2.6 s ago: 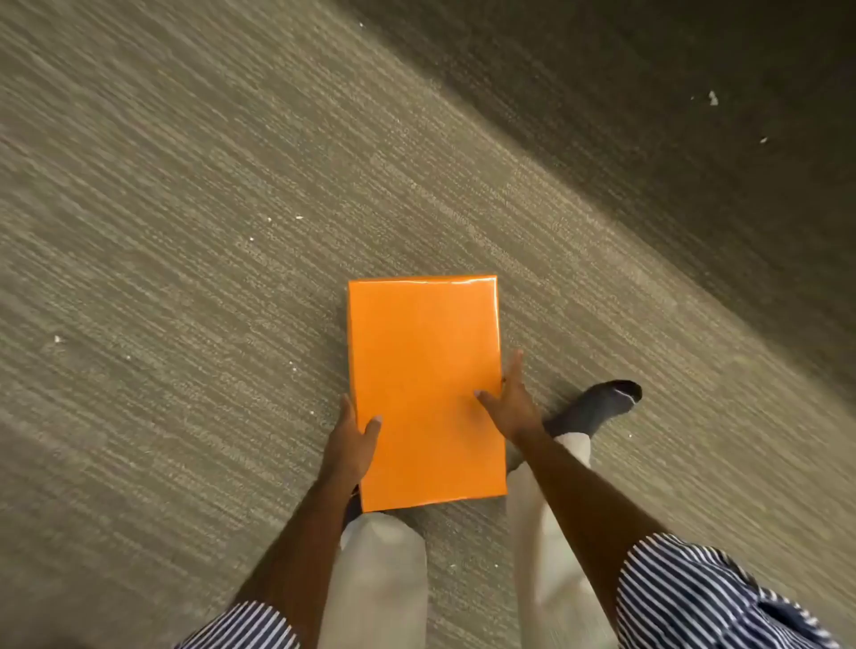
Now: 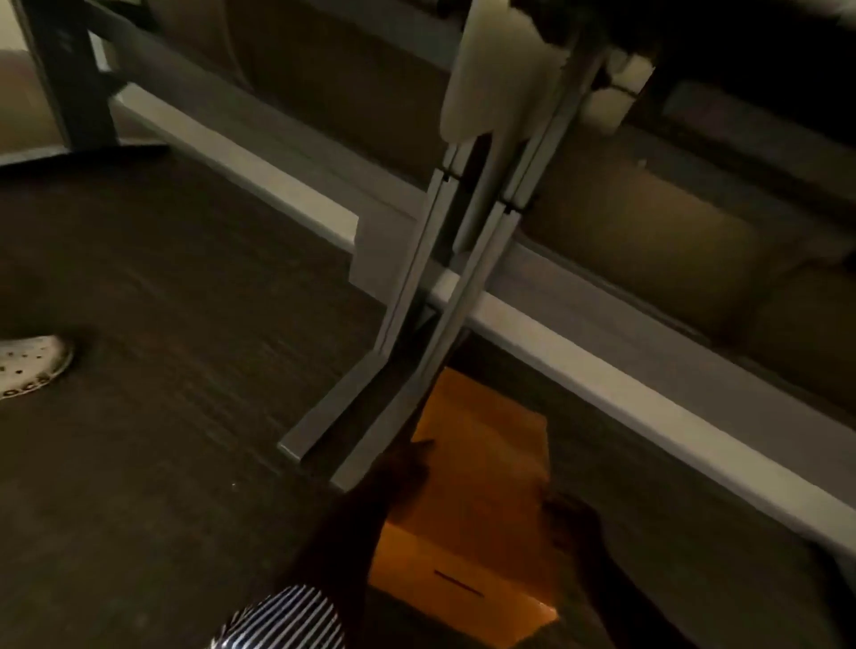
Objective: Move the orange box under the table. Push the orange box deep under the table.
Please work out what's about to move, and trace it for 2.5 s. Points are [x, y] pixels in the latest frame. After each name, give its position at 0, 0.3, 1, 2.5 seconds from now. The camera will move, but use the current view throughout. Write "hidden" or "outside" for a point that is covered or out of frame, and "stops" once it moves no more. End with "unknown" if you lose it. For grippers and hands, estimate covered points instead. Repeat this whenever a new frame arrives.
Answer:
orange box: hidden [456, 580] [450, 528] [474, 445]

